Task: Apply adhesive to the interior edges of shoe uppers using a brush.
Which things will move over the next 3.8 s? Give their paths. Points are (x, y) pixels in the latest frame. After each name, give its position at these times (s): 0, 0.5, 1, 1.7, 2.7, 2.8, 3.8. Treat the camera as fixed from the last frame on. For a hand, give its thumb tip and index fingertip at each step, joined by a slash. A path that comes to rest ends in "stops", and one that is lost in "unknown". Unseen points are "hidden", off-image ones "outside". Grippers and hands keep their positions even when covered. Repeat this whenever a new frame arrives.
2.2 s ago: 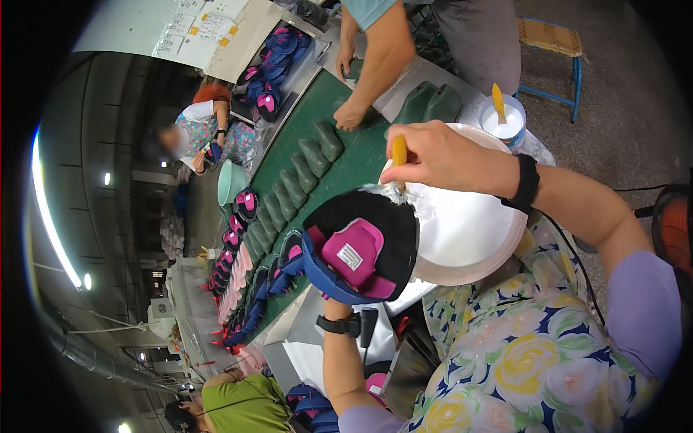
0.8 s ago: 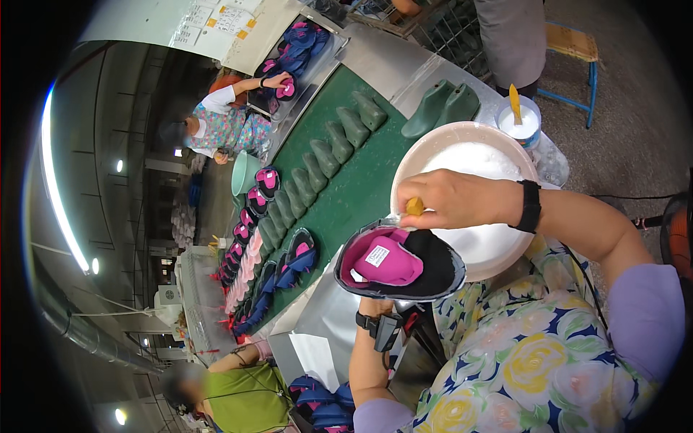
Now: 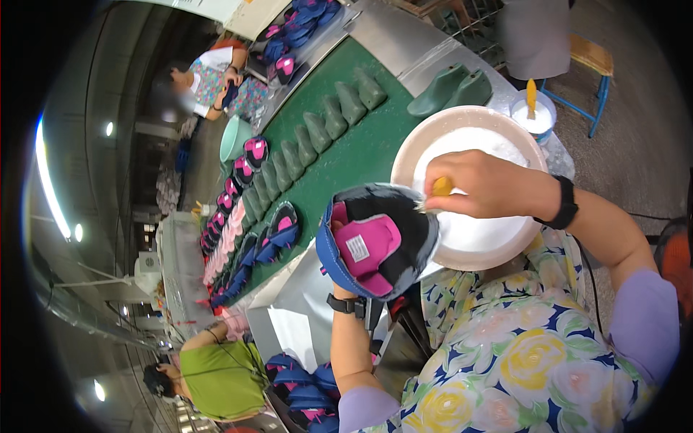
yellow-handled glue brush: (436, 192) (467, 164) (475, 181) (459, 209) (425, 147) (428, 143) (433, 182)
navy shoe upper with pink lining: (376, 240) (315, 212) (291, 217) stops
navy shoe upper with pink lining: hidden hidden hidden (343, 286) (374, 221) (372, 217) (379, 239)
left hand: (355, 234)/(351, 220) (315, 228)/(310, 220) (314, 276)/(312, 264) (363, 276)/(358, 265) (347, 226)/(349, 204) (348, 225)/(348, 202) (341, 229)/(370, 218)
right hand: (430, 206)/(432, 191) (467, 164)/(471, 154) (476, 176)/(474, 168) (458, 206)/(460, 197) (421, 166)/(431, 148) (422, 161)/(435, 143) (429, 207)/(432, 187)

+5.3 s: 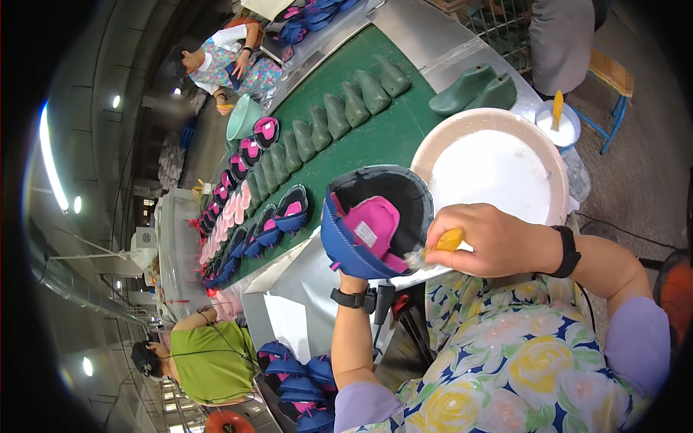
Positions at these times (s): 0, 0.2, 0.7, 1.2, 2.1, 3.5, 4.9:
yellow-handled glue brush: (437, 246) (476, 179) (520, 164) (495, 189) (458, 227) (464, 176) (450, 192)
navy shoe upper with pink lining: (376, 222) (354, 211) (300, 189) stops
navy shoe upper with pink lining: hidden hidden hidden hidden (366, 278) (380, 191) (407, 249)
left hand: (358, 227)/(348, 210) (341, 228)/(330, 215) (307, 217)/(289, 208) (294, 376)/(288, 375) (365, 279)/(368, 262) (350, 200)/(331, 183) (370, 231)/(373, 218)
right hand: (437, 254)/(445, 236) (475, 184)/(480, 174) (523, 155)/(523, 151) (498, 181)/(498, 174) (461, 241)/(464, 226) (452, 176)/(465, 173) (454, 210)/(460, 191)

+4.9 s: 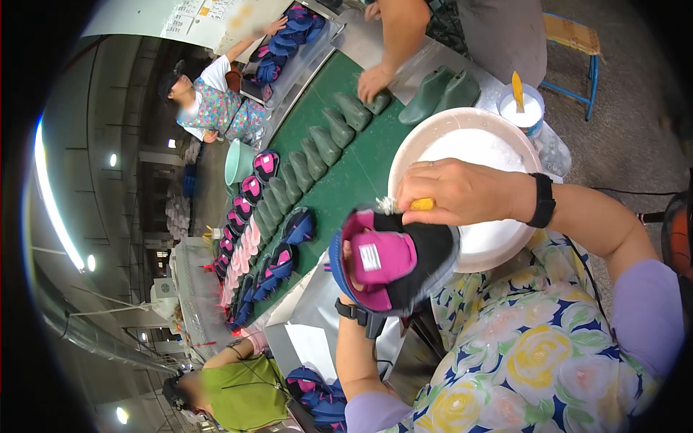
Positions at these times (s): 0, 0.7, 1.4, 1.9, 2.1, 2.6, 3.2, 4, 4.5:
yellow-handled glue brush: (409, 205) (447, 172) (473, 178) (465, 207) (465, 205) (478, 196) (474, 193) (429, 165) (424, 158)
navy shoe upper with pink lining: (392, 262) (331, 229) (296, 224) stops
navy shoe upper with pink lining: hidden hidden hidden hidden hidden (348, 385) (367, 286) (354, 255) (361, 215)
left hand: (362, 251)/(364, 238) (333, 245)/(332, 239) (315, 356)/(288, 358) (336, 419)/(328, 416) (313, 402)/(311, 397) (349, 394)/(331, 380) (375, 322)/(372, 305) (337, 254)/(327, 227) (348, 227)/(325, 210)
right hand: (417, 220)/(419, 202) (449, 173)/(452, 163) (473, 172)/(470, 166) (466, 205)/(465, 197) (466, 203)/(466, 195) (479, 189)/(476, 184) (471, 191)/(474, 182) (425, 178)/(426, 161) (409, 161)/(432, 149)

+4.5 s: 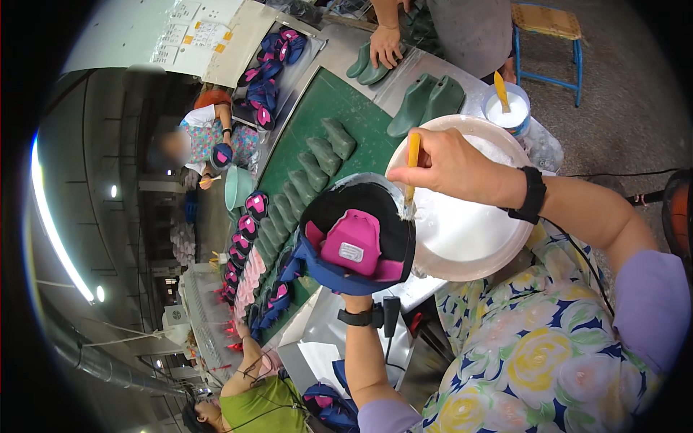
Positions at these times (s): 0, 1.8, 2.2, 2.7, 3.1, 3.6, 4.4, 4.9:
yellow-handled glue brush: (410, 173) (402, 208) (456, 183) (461, 185) (436, 217) (438, 221) (389, 184) (411, 194)
navy shoe upper with pink lining: (356, 235) (376, 269) (318, 236) (305, 242) stops
navy shoe upper with pink lining: hidden hidden hidden hidden (319, 342) (370, 301) (368, 257) (351, 232)
left hand: (347, 246)/(323, 232) (352, 263)/(339, 246) (327, 247)/(321, 240) (339, 339)/(312, 341) (325, 353)/(310, 342) (377, 322)/(368, 303) (359, 263)/(339, 234) (345, 250)/(314, 245)
right hand: (396, 179)/(418, 164) (408, 224)/(411, 207) (458, 181)/(461, 171) (462, 181)/(459, 176) (438, 215)/(437, 207) (436, 231)/(441, 219) (386, 200)/(387, 179) (396, 194)/(416, 184)

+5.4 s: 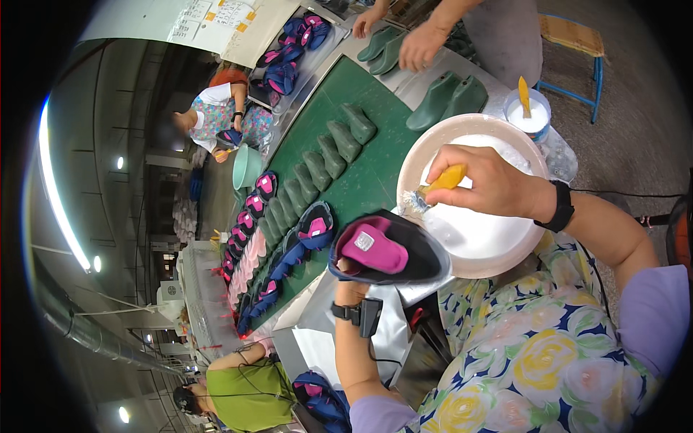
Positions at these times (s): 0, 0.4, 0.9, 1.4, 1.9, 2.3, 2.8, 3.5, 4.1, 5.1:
yellow-handled glue brush: (435, 187) (403, 240) (437, 185) (428, 235) (484, 175) (492, 172) (472, 210) (482, 213) (454, 232) (435, 175)
navy shoe upper with pink lining: (388, 250) (417, 268) (409, 260) (371, 250) (326, 223) (307, 235) stops
navy shoe upper with pink lining: hidden hidden hidden hidden hidden hidden (342, 404) (364, 308) (357, 299) (365, 227)
left hand: (357, 244)/(357, 226) (415, 255)/(400, 234) (388, 257)/(371, 236) (374, 257)/(355, 240) (336, 233)/(333, 227) (309, 298)/(288, 297) (357, 392)/(343, 398) (362, 334)/(370, 325) (349, 306)/(340, 301) (374, 247)/(351, 230)
right hand: (431, 201)/(438, 182) (404, 254)/(406, 239) (427, 205)/(435, 190) (430, 248)/(435, 228) (484, 168)/(486, 160) (493, 163)/(490, 160) (475, 203)/(474, 196) (481, 206)/(482, 200) (459, 242)/(461, 229) (421, 174)/(443, 164)

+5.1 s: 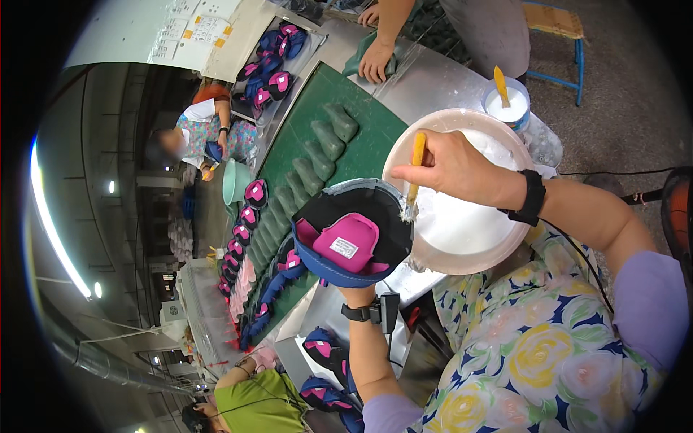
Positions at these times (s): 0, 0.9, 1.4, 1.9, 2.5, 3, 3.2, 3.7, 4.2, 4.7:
yellow-handled glue brush: (414, 175) (415, 213) (389, 270) (421, 195) (390, 211) (407, 257) (428, 191) (463, 169) (447, 200) (459, 208)
navy shoe upper with pink lining: (353, 233) (389, 262) (411, 279) (399, 263) (396, 262) (356, 254) (351, 249) (305, 239) stops
navy shoe upper with pink lining: (323, 347) (323, 347) (323, 347) (323, 347) (323, 347) (323, 347) (323, 347) (323, 347) (317, 347) (366, 296)
right hand: (400, 176)/(422, 164) (398, 211)/(414, 203) (404, 279)/(401, 266) (409, 208)/(414, 191) (398, 227)/(398, 213) (409, 270)/(409, 256) (430, 197)/(432, 186) (466, 163)/(463, 158) (447, 192)/(449, 185) (458, 203)/(460, 195)

